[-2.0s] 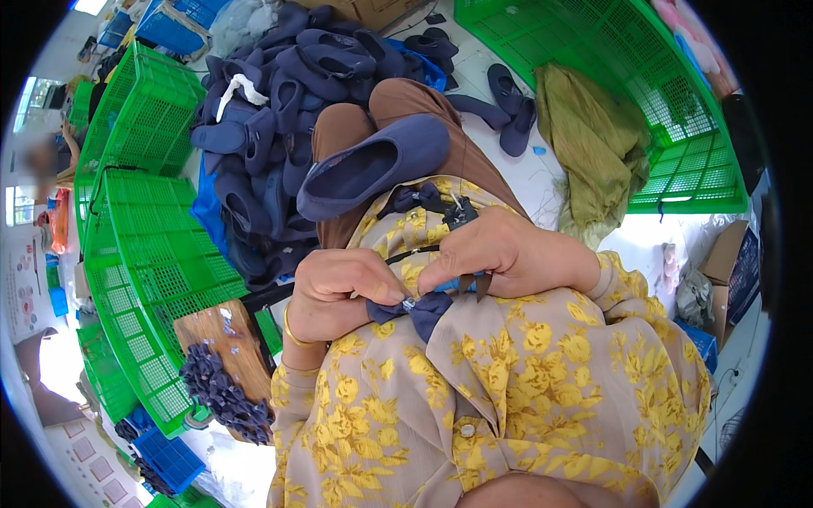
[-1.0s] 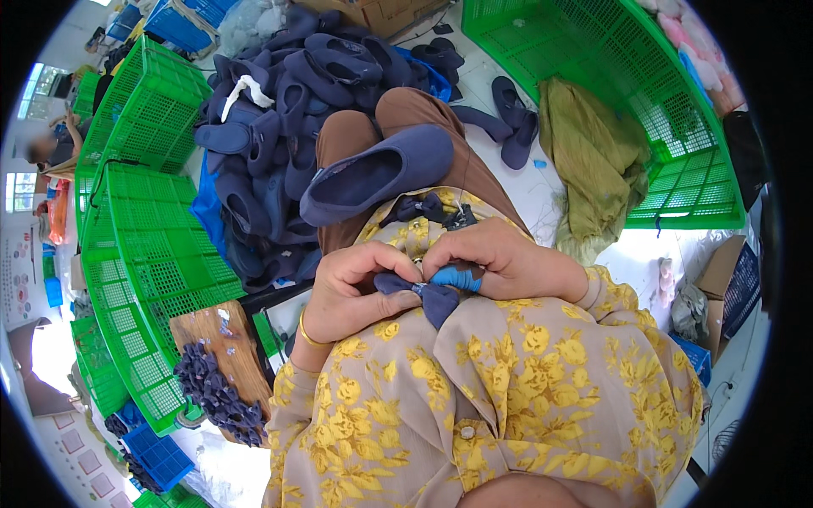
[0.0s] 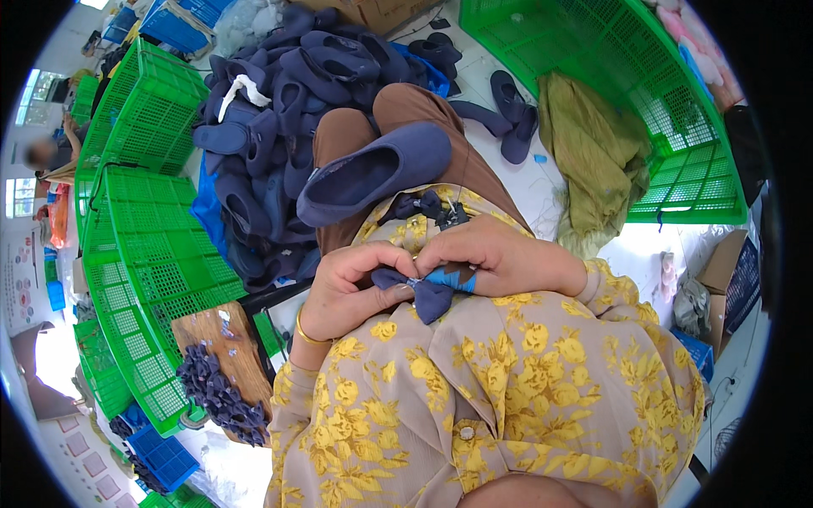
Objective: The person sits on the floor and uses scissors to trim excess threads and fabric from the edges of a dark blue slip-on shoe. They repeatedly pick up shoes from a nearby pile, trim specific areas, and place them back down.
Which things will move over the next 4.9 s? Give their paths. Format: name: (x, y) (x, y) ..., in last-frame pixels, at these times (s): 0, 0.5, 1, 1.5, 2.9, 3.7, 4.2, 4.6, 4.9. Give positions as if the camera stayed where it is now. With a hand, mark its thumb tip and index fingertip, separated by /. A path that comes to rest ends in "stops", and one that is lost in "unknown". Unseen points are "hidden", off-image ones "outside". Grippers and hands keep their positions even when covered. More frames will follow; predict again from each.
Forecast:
navy fabric bow with rhinestone: (417, 287) (407, 296) (409, 297) (413, 303) (421, 294) (397, 245) (382, 240) (390, 240) (387, 235)
black thread snips: (460, 267) (489, 275) (474, 299) (467, 298) (463, 285) (425, 244) (402, 239) (409, 239) (412, 233)
left hand: (411, 296)/(409, 275) (382, 305)/(392, 296) (378, 307)/(391, 301) (389, 300)/(402, 292) (409, 298)/(406, 281) (388, 246)/(386, 234) (372, 229)/(372, 219) (371, 233)/(376, 225) (388, 235)/(392, 229)
right hand: (448, 288)/(422, 275) (495, 273)/(444, 268) (483, 290)/(434, 284) (479, 291)/(430, 287) (469, 291)/(432, 278) (422, 254)/(410, 236) (412, 242)/(396, 226) (409, 244)/(393, 225) (405, 246)/(381, 228)

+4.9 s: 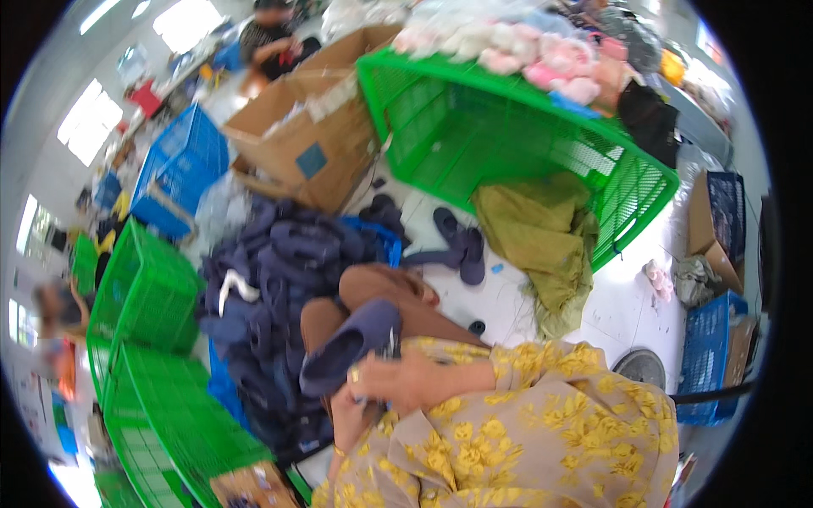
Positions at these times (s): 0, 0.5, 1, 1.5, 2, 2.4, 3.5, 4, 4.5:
navy fabric bow with rhinestone: (365, 392) (358, 387) (378, 388) (371, 379) (371, 377) (376, 377) (377, 387) (374, 396) (361, 398)
black thread snips: (381, 386) (382, 378) (397, 349) (532, 158) (471, 261) (399, 338) (416, 305) (422, 322) (422, 309)
right hand: (377, 396)/(353, 391) (385, 378)/(369, 373) (379, 366)/(374, 364) (525, 161)/(506, 152) (450, 281)/(444, 273) (383, 363)/(380, 355) (396, 319)/(399, 318) (406, 337)/(408, 333) (400, 330)/(400, 328)

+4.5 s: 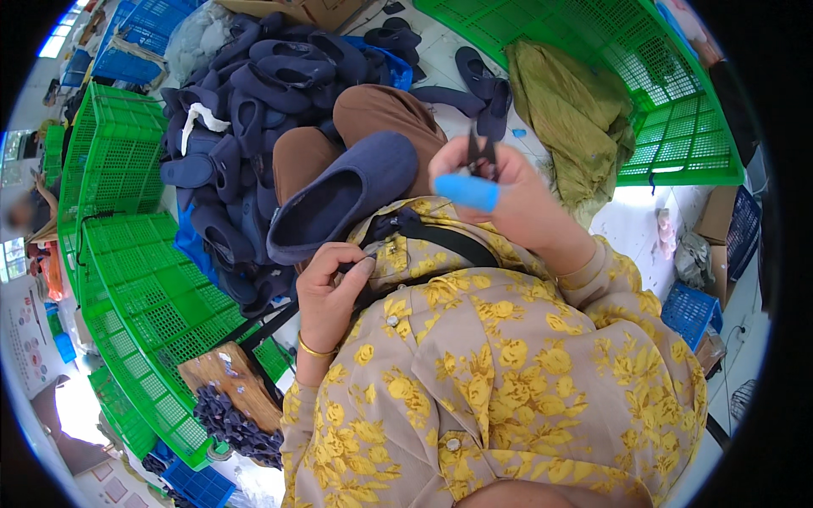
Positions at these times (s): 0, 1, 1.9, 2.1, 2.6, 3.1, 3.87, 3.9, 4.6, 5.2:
navy fabric bow with rhinestone: (353, 271) (352, 293) (344, 296) (338, 293) (360, 251) (372, 234) (370, 235) (370, 235) (367, 229) (366, 239)
black thread snips: (481, 160) (403, 201) (414, 188) (418, 184) (437, 159) (436, 164) (462, 155) (465, 155) (474, 145) (471, 151)
left hand: (363, 266)/(362, 263) (353, 273)/(352, 261) (296, 246)/(312, 246) (291, 245)/(306, 248) (297, 238)/(313, 244) (357, 233)/(355, 221) (355, 224)/(358, 223) (352, 226)/(355, 224) (338, 229)/(343, 224) (330, 227)/(341, 224)
right hand: (441, 186)/(437, 182) (376, 235)/(375, 229) (386, 213)/(386, 210) (393, 210)/(392, 206) (413, 179)/(413, 177) (411, 192)/(408, 186) (437, 179)/(432, 173) (441, 177)/(435, 172) (450, 162)/(450, 162) (447, 166)/(448, 165)

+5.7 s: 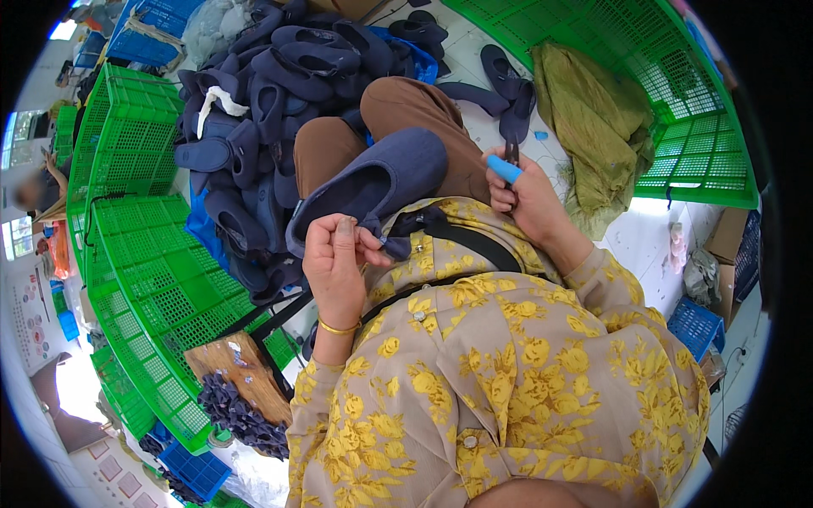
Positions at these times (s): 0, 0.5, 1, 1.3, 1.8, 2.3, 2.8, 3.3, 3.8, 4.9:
navy fabric bow with rhinestone: (384, 239) (383, 247) (383, 244) (397, 219) (428, 207) (442, 201) (446, 199) (444, 200) hidden hidden
black thread snips: (512, 155) (568, 154) (568, 154) (565, 159) (570, 157) (571, 162) (571, 149) (560, 148) (368, 193) (435, 187)
left hand: (345, 221)/(355, 223) (341, 228)/(350, 231) (336, 231)/(346, 232) (303, 244)/(316, 240) (280, 259)/(288, 255) (267, 261)/(279, 260) (263, 262)/(274, 262) (256, 268)/(268, 265) (274, 247)/(287, 245) (235, 252)/(241, 244)
right hand: (494, 161)/(492, 158) (560, 146)/(562, 140) (556, 147)/(558, 142) (556, 150)/(557, 149) (561, 151)/(562, 147) (561, 148)/(562, 146) (565, 137)/(566, 136) (553, 137)/(554, 131) (350, 235)/(331, 217) (407, 212)/(406, 214)

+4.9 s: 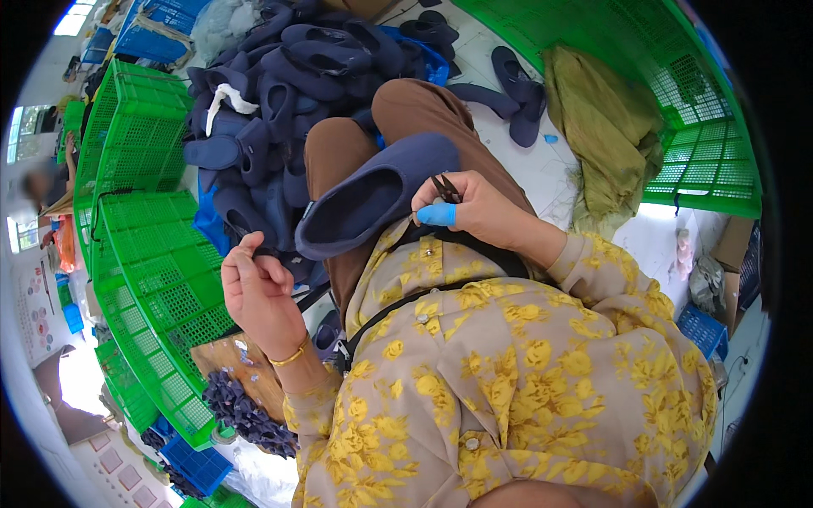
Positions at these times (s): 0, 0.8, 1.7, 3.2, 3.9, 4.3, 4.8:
navy fabric bow with rhinestone: hidden hidden hidden (505, 186) (504, 172) (507, 187) (484, 187)
black thread snips: (447, 192) (434, 214) (440, 198) (590, 164) (592, 155) (593, 147) (479, 198)
left hand: (245, 253)/(251, 245) (366, 222)/(374, 226) (366, 213)/(373, 218) (287, 235)/(299, 229) (269, 273)/(270, 249) (270, 289)/(263, 269) (348, 266)/(349, 260)
right hand: (419, 216)/(417, 218) (416, 235)/(409, 232) (419, 218)/(418, 221) (581, 154)/(575, 140) (585, 143)/(577, 131) (582, 136)/(574, 123) (454, 214)/(434, 187)

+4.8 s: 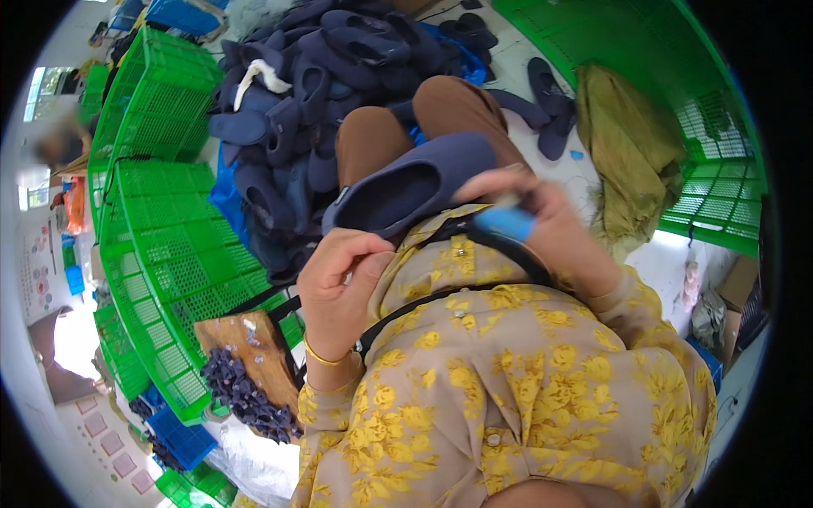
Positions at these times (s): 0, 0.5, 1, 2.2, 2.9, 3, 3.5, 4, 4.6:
navy fabric bow with rhinestone: (520, 194) (494, 190) (494, 195) (481, 208) (488, 206) (489, 204) (504, 203) (486, 206) (486, 207)
black thread snips: (518, 203) (467, 232) (460, 246) (607, 159) (598, 165) (595, 165) (598, 165) (593, 166) (518, 217)
left hand: (379, 256)/(382, 249) (401, 241)/(409, 232) (410, 243)/(416, 231) (257, 286)/(255, 284) (273, 280)/(271, 279) (277, 278)/(274, 277) (284, 278)/(287, 274) (290, 283)/(288, 275) (451, 230)/(455, 210)
right hand: (492, 216)/(476, 187) (437, 246)/(429, 250) (439, 260)/(429, 255) (592, 152)/(593, 144) (583, 160)/(586, 152) (582, 161)/(586, 153) (594, 158)/(593, 151) (574, 165)/(572, 158) (500, 226)/(501, 218)

